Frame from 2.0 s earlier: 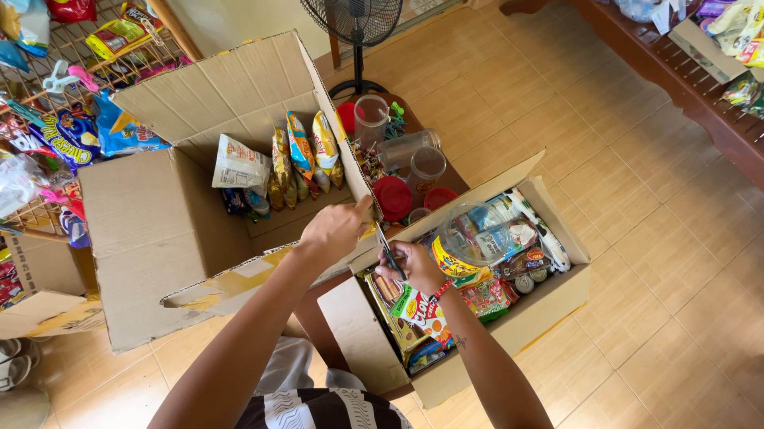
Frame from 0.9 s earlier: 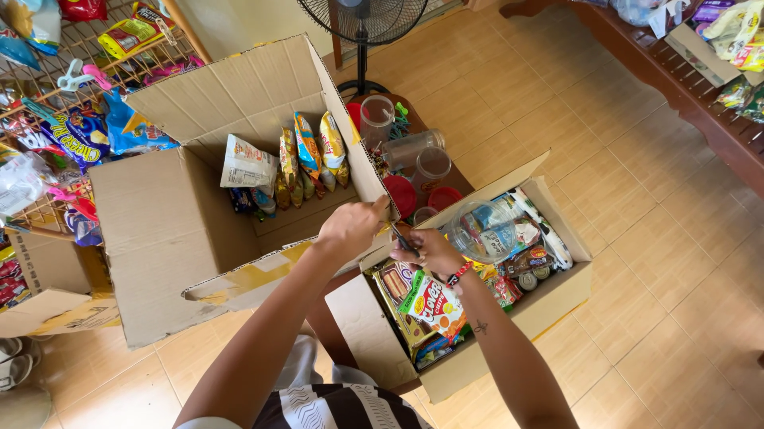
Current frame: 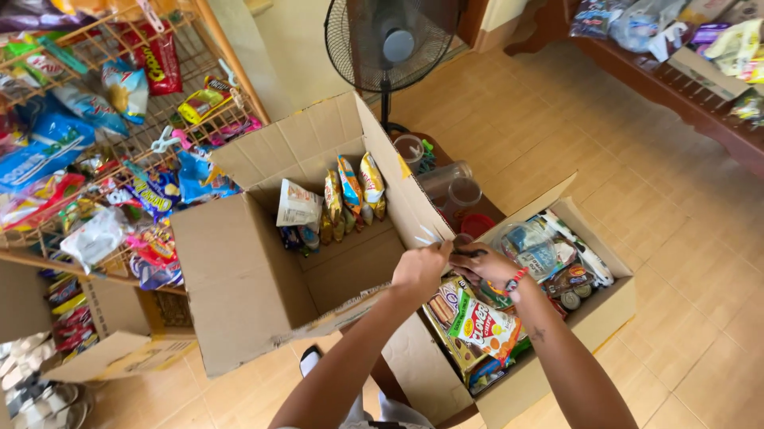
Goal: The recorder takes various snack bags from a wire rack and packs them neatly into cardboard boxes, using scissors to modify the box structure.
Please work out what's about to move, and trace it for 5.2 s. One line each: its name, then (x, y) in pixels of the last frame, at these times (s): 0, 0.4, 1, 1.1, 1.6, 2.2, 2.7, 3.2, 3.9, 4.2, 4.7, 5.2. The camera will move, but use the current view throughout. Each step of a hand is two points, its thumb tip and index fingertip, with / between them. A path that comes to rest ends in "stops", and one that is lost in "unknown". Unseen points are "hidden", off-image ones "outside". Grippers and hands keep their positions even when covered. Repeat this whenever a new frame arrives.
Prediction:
black-handled scissors: (454, 248) (457, 227) (344, 185) (348, 175) (352, 163) (362, 164) (369, 167) (371, 166) (344, 139) (347, 129) (357, 159) hidden
large cardboard box: (316, 238) (294, 242) (301, 244) (300, 238) (328, 241) (334, 237) (334, 235) (341, 233) (337, 237) stops
left hand: (431, 272)/(443, 248) (435, 282)/(430, 255) (268, 144)/(278, 138) (281, 131)/(291, 124) (345, 116)/(344, 121) stops
right hand: (452, 261)/(451, 264) (443, 263)/(450, 203) (338, 193)/(346, 172) (337, 187)/(351, 168) (349, 158)/(346, 163) (353, 164)/(357, 167) (363, 163)/(364, 167) (370, 169)/(367, 165) (348, 121)/(346, 130) (356, 106)/(345, 128) (355, 148)/(354, 153) (353, 144)/(347, 150)

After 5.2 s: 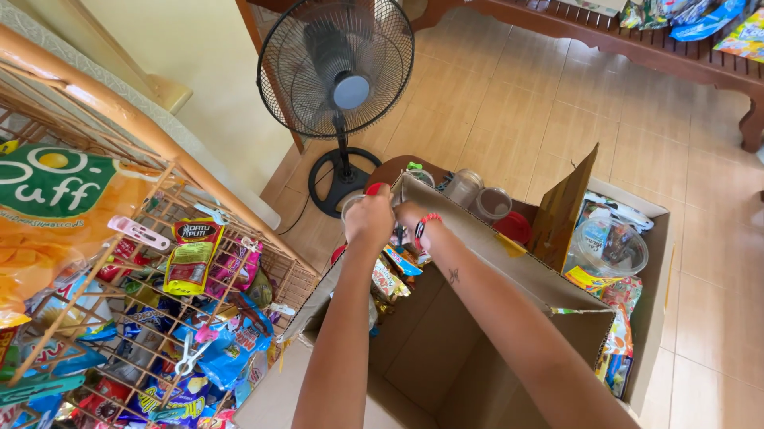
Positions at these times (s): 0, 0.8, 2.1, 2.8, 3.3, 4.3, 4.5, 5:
black-handled scissors: hidden hidden (501, 207) (503, 268) outside outside outside (528, 398)
large cardboard box: (448, 322) (449, 312) (437, 300) (452, 354) stops
left hand: (391, 198)/(385, 198) (389, 202)/(384, 201) (366, 270)/(356, 231) (407, 340)/(400, 308) outside outside outside/(522, 424) (537, 406)/(513, 388)
right hand: (391, 210)/(386, 220) (391, 207)/(400, 211) (514, 229)/(509, 214) (495, 270)/(499, 270) outside outside outside outside/(550, 413)

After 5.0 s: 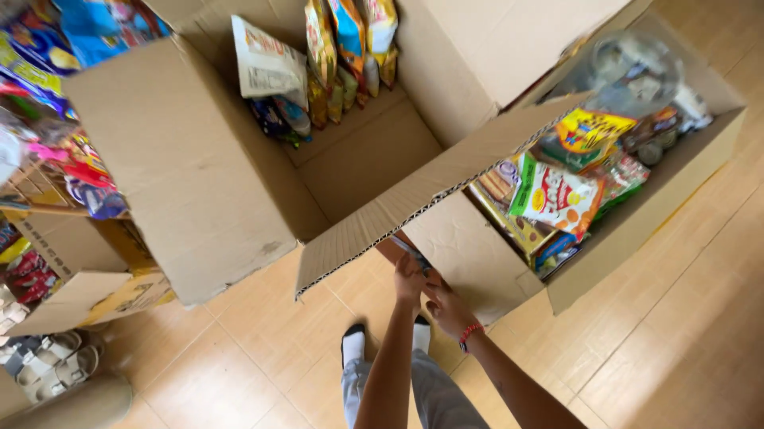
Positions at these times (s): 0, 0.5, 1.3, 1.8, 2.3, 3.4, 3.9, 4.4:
black-handled scissors: (414, 257) (432, 281) stops
left hand: (421, 278)/(410, 253) (324, 359)/(347, 345) outside outside outside outside outside outside
right hand: (431, 303)/(427, 283) (330, 348)/(320, 341) outside outside outside outside outside outside

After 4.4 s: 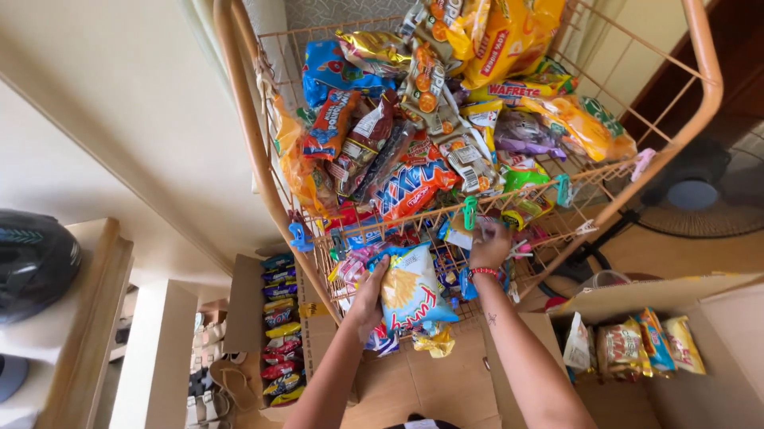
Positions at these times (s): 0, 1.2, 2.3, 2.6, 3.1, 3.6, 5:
light blue Funky snack bag: (413, 288) (425, 407) (624, 419) (607, 390) (573, 396) (600, 395) (556, 351)
light blue Funky snack bag: (460, 232) (456, 352) (711, 392) (674, 353) (617, 354) (620, 347) (620, 347)
white and green snack bag: (579, 344) (579, 344) (579, 344) (579, 344) (579, 344) (594, 347) (617, 340)
left hand: (386, 257)/(397, 268) (411, 351)/(416, 363) (617, 372)/(616, 377) (609, 349)/(606, 341) (574, 359)/(575, 341) (599, 363)/(603, 346) (557, 335)/(553, 343)
right hand: (477, 231)/(484, 225) (490, 371)/(492, 381) (715, 412)/(725, 420) (676, 369)/(699, 367) (615, 364)/(650, 392) (614, 364)/(603, 365) (555, 384)/(551, 378)

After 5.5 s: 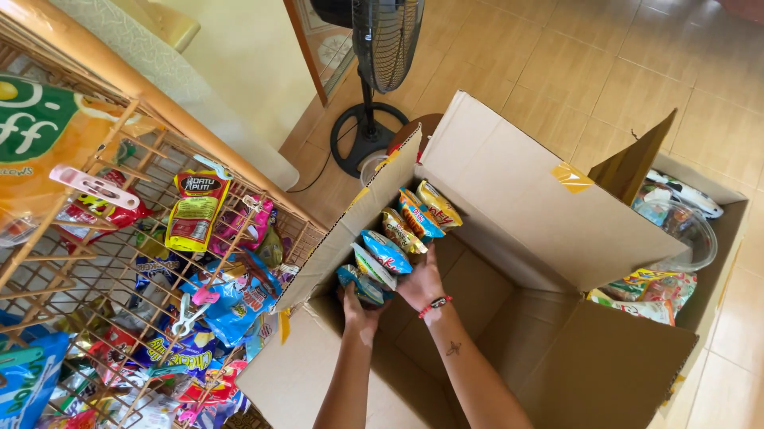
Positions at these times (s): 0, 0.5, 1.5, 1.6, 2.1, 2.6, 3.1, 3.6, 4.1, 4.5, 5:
Clover chips bag with white back: (156, 424) (156, 424) (156, 424) (156, 424) (156, 424) (156, 424) (156, 424) (156, 424) outside stops
left hand: (348, 281)/(355, 277) (348, 279)/(362, 279) (321, 330)/(342, 307) (279, 366)/(302, 336) outside outside outside outside outside outside outside
right hand: (433, 241)/(399, 235) (457, 208)/(439, 205) (411, 245)/(419, 237) (345, 304)/(346, 297) outside outside (180, 394)/(174, 379) (193, 379)/(190, 372) (171, 405)/(167, 404) (166, 414)/(166, 407) (170, 407)/(170, 403)

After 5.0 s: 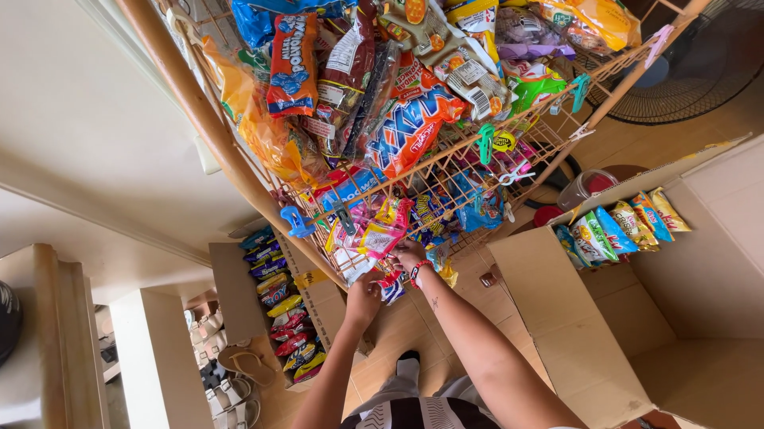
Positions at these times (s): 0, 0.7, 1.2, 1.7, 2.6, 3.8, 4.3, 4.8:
Clover chips bag with white back: (353, 263) (379, 262) (400, 252) (404, 253) (448, 315) (479, 328) (484, 315) (420, 303)
left hand: (376, 285)/(383, 274) (389, 285)/(393, 267) (409, 291)/(392, 249) (413, 293)/(406, 253) (435, 340)/(459, 305) (441, 345)/(459, 321) (474, 358)/(466, 307) (425, 306)/(413, 295)
right hand: (390, 250)/(391, 248) (403, 249)/(404, 247) (429, 248)/(427, 250) (440, 257)/(436, 259) (477, 319)/(472, 329) (505, 318)/(512, 334) (506, 300)/(501, 305) (471, 261)/(466, 271)

